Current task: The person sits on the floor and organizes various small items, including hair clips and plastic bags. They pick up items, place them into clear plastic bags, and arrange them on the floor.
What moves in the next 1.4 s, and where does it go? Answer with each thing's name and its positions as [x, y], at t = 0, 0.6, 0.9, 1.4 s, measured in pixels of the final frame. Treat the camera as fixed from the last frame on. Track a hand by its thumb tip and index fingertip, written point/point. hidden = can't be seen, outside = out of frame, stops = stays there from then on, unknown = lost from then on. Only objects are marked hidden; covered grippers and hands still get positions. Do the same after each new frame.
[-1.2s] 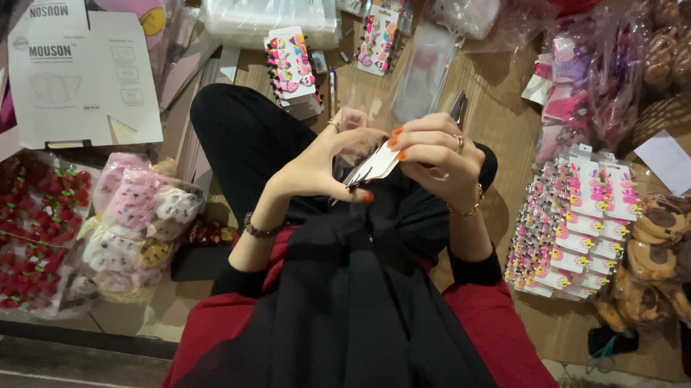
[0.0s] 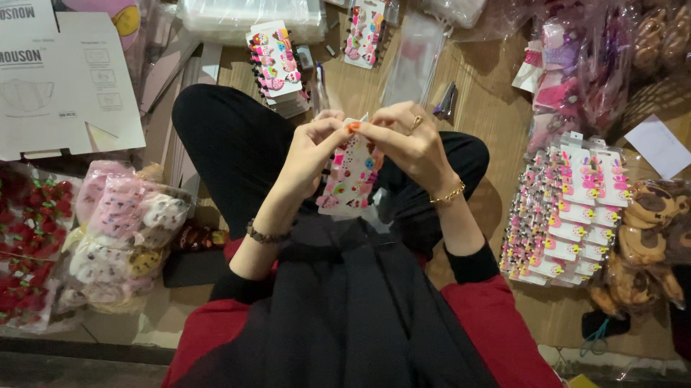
white card of colorful hair clips: [352, 170] [368, 162] [381, 167] [392, 148]
left hand: [354, 134]/[351, 147] [360, 144]/[369, 129] [342, 149]/[337, 115] [340, 140]/[351, 131]
right hand: [371, 137]/[358, 132] [401, 144]/[399, 136] [425, 154]/[427, 145] [430, 140]/[433, 131]

